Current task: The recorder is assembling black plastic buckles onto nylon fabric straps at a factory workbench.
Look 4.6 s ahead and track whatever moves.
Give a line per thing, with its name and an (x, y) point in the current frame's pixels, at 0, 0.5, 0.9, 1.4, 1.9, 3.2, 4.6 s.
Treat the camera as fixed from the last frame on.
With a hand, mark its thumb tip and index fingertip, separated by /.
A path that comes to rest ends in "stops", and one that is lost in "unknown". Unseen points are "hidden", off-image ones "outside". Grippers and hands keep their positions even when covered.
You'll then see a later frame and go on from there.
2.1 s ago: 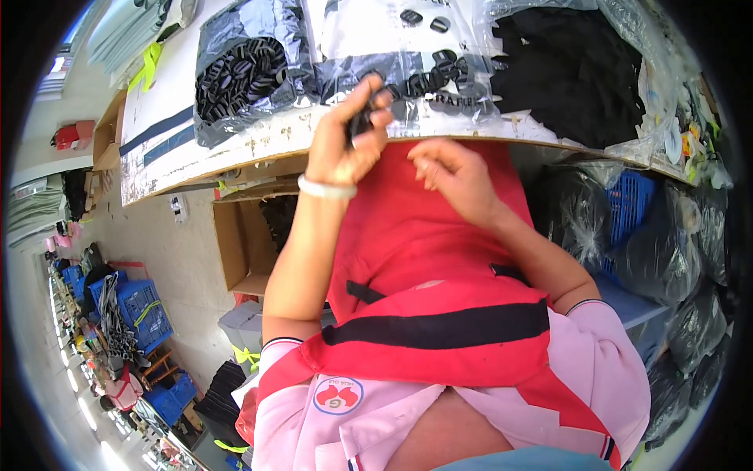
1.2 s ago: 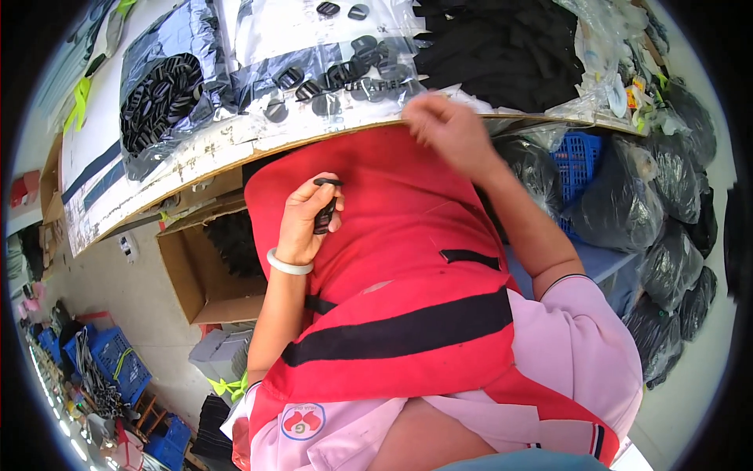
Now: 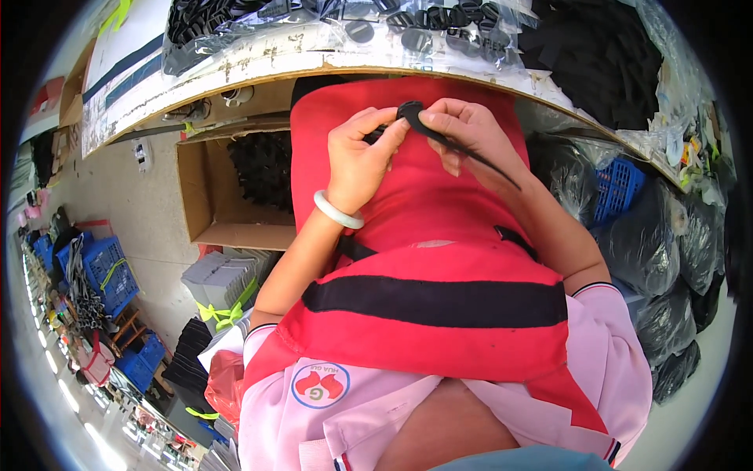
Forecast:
bunch of black plastic buckles: (374, 134) (380, 159) (388, 151) (367, 144) hidden (360, 175) (363, 180)
black plastic buckle: (409, 112) (404, 120) (404, 120) (403, 125) (414, 156) hidden hidden
black plastic buckle: hidden hidden hidden hidden hidden (372, 132) (380, 144)
short black nylon strap: (461, 147) (427, 149) (422, 134) (403, 122) (409, 147) hidden hidden
short black nylon strap: hidden hidden hidden hidden hidden (440, 153) (385, 137)
left hand: (407, 127)/(406, 115) (392, 125)/(401, 119) (395, 119)/(403, 118) (398, 136)/(402, 122) (401, 162)/(409, 155) (353, 132)/(372, 142) (365, 138)/(379, 143)
right hand: (428, 115)/(427, 131) (417, 125)/(411, 120) (426, 115)/(428, 119) (420, 118)/(417, 121) (418, 133)/(418, 130) (421, 120)/(417, 115) (391, 137)/(386, 130)

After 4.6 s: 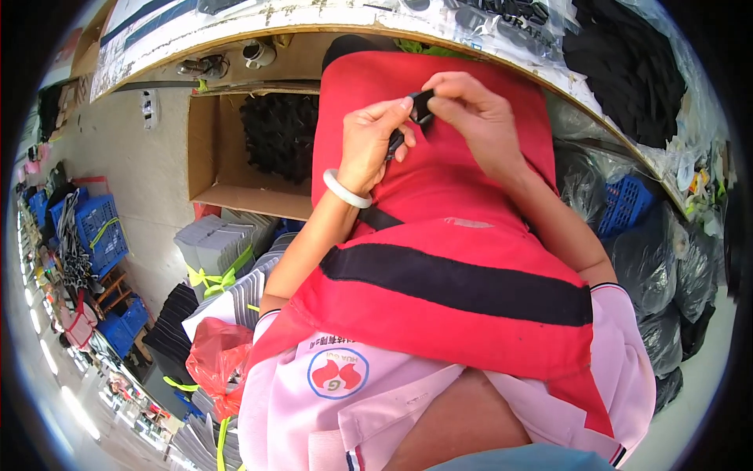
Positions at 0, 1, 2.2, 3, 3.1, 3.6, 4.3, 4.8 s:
bunch of black plastic buckles: (394, 144) (395, 162) (361, 142) hidden hidden hidden hidden hidden
black plastic buckle: (418, 111) (423, 134) hidden hidden hidden hidden hidden hidden
black plastic buckle: hidden hidden (373, 111) (407, 98) (408, 98) (414, 108) (419, 101) (427, 131)
short black nylon strap: (426, 102) (417, 150) hidden hidden hidden hidden hidden hidden
short black nylon strap: hidden hidden hidden (462, 138) (461, 138) (456, 143) (431, 121) (425, 135)
left hand: (404, 102)/(416, 110) (407, 139)/(415, 129) (378, 127)/(386, 95) (409, 109)/(426, 104) (412, 109)/(428, 103) (407, 114)/(419, 108) (412, 105)/(418, 97) (419, 136)/(425, 122)
right hand: (437, 100)/(430, 94) (429, 118)/(429, 128) (598, 31)/(599, 22) (432, 100)/(428, 120) (436, 96)/(432, 118) (432, 97)/(417, 105) (437, 107)/(437, 102) (440, 119)/(436, 127)

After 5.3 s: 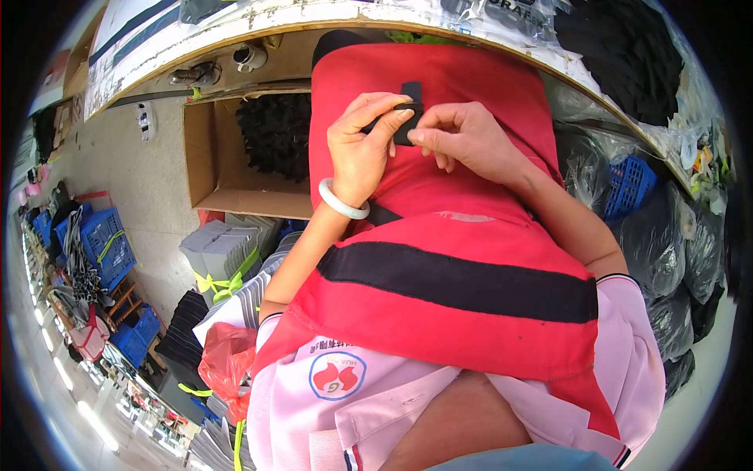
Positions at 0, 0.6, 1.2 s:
black plastic buckle: (409, 108) (405, 110) (426, 146)
left hand: (404, 113)/(404, 99) (400, 120)/(404, 106) (416, 153)/(425, 141)
right hand: (418, 133)/(420, 144) (425, 108)/(420, 114) (429, 103)/(429, 102)

